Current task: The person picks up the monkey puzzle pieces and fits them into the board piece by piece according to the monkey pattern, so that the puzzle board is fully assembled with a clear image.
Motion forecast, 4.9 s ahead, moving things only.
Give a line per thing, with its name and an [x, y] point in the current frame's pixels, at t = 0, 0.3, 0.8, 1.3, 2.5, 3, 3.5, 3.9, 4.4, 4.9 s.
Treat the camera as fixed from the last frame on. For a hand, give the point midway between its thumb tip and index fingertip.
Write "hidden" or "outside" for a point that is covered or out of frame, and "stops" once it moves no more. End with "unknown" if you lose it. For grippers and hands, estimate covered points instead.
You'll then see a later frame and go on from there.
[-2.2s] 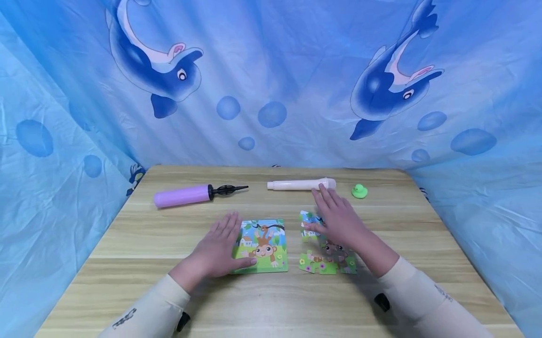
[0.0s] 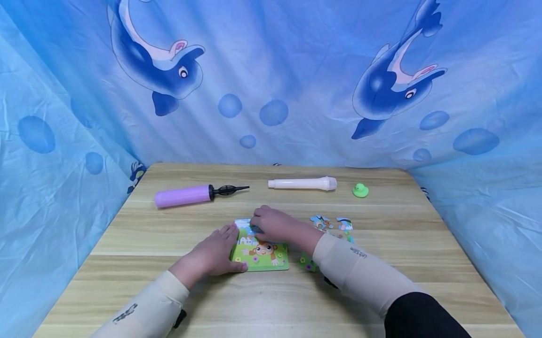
monkey tail and branch puzzle piece: [323, 223] [323, 223] [323, 223] hidden [317, 218] [315, 219] [308, 218] [282, 220] [260, 224] [256, 224]
right hand: [247, 232] [242, 232] [242, 233] [257, 218] [316, 222] [312, 225] [304, 222] [279, 222] [256, 230] [250, 232]

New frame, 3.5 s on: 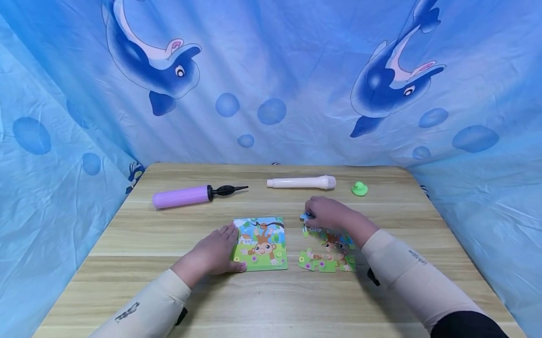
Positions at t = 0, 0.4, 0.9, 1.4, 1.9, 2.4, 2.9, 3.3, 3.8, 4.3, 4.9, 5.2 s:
monkey tail and branch puzzle piece: [307, 217] [281, 219] [258, 224] [255, 224] [255, 224] [259, 225] stops
sky and branch corner puzzle piece: [344, 222] [344, 222] [344, 222] [344, 222] [344, 222] [344, 222] [343, 221] [342, 219] [340, 217] [327, 214] [287, 216] [273, 222]
right hand: [303, 221] [278, 221] [255, 230] [249, 232] [247, 232] [256, 224] [310, 210] [334, 223] [332, 224] [323, 221] [283, 221] [268, 228]

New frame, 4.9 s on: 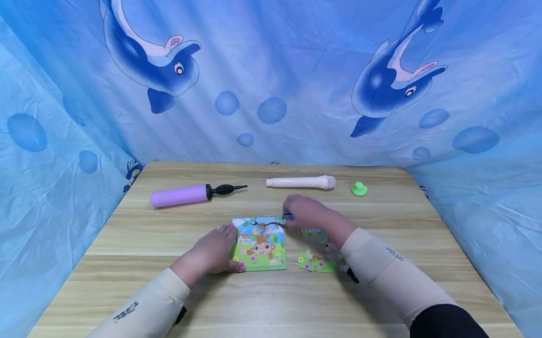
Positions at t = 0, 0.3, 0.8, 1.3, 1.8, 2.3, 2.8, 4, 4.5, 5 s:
sky and branch corner puzzle piece: [287, 216] [272, 223] [270, 224] [269, 224] [275, 220] stops
little house puzzle piece: [310, 232] hidden hidden hidden hidden [308, 230] [296, 231] [243, 239] stops
right hand: [282, 221] [267, 228] [263, 230] [262, 231] [276, 221] [305, 232] [296, 234] [241, 247] [240, 246] [273, 224]

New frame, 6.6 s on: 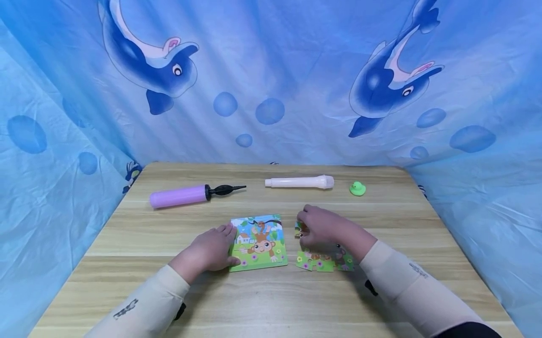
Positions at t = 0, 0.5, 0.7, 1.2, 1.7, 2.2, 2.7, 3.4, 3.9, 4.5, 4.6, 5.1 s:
monkey face puzzle piece: [302, 232] [267, 236] [259, 238] [255, 239] [255, 240] [256, 241] stops
blue and green side puzzle piece: [344, 240] [344, 240] [344, 240] [344, 240] [344, 240] [344, 240] [344, 240] [336, 235] [316, 232] [297, 231] [290, 230] [268, 238]
right hand: [298, 236] [266, 239] [259, 245] [251, 247] [249, 245] [249, 242] [295, 224] [332, 241] [312, 238] [292, 235] [287, 235] [261, 245]

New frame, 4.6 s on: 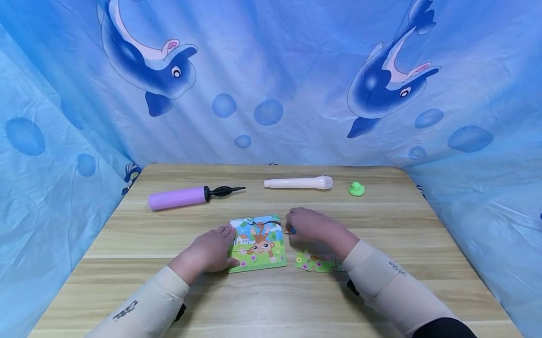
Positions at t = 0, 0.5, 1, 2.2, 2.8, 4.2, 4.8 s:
blue and green side puzzle piece: [290, 230] [267, 238] [268, 240] [275, 238] stops
green flowered corner puzzle piece: [306, 260] [306, 260] [306, 260] [298, 259] [243, 258] stops
green pink-flower edge puzzle piece: [324, 266] [324, 266] [324, 266] [324, 266] [324, 266] [324, 266] [312, 255]
right hand: [286, 236] [260, 245] [260, 246] [296, 264] [255, 260] [269, 258] [312, 260]

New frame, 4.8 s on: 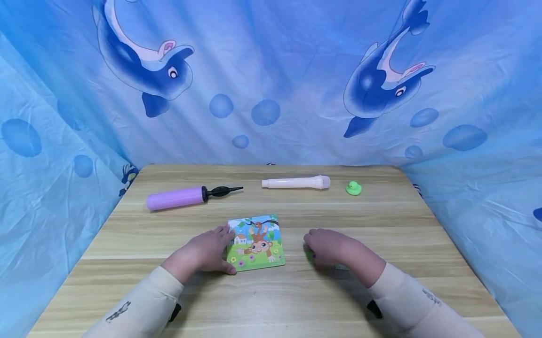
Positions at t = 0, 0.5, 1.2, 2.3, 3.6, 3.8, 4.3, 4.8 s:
green pink-flower edge puzzle piece: [310, 253] [300, 246] [264, 255] [257, 261] stops
green grass corner puzzle piece: [340, 267] [340, 267] hidden hidden [315, 254] [308, 253] [289, 253] [268, 255]
right hand: [310, 259] [299, 255] [265, 256] [263, 259] [317, 262] [310, 261] [290, 259] [265, 258]

